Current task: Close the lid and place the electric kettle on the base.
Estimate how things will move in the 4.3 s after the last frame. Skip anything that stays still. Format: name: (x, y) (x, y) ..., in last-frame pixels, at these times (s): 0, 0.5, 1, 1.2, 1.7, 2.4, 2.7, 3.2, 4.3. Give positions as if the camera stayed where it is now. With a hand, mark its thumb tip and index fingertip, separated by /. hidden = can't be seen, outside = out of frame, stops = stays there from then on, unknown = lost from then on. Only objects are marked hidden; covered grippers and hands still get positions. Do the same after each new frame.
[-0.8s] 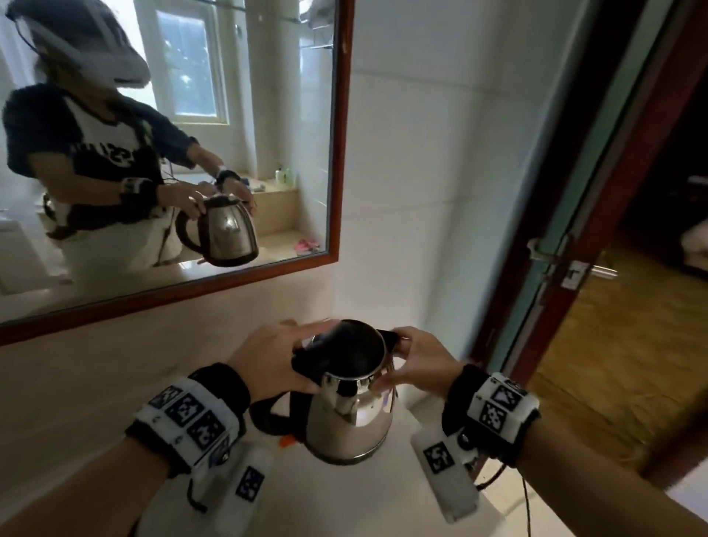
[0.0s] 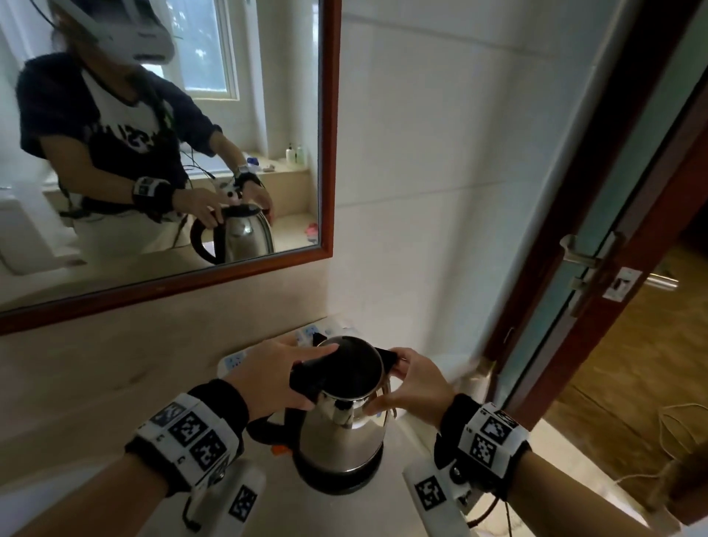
stainless steel electric kettle: (342, 416) (336, 410) (340, 420) (340, 420) (342, 423) (340, 426) (342, 426) (338, 430) (330, 438)
left hand: (317, 398)/(337, 342) (320, 402)/(332, 340) (320, 410)/(334, 348) (322, 411)/(331, 348) (338, 407)/(333, 350) (335, 422)/(341, 352) (347, 431)/(343, 352) (316, 427)/(349, 379) (285, 433)/(335, 381)
right hand: (363, 417)/(375, 361) (361, 411)/(366, 359) (367, 422)/(370, 367) (370, 419)/(370, 366) (369, 410)/(383, 343) (360, 404)/(345, 366) (370, 400)/(345, 362) (378, 531)/(388, 459) outside/(359, 484)

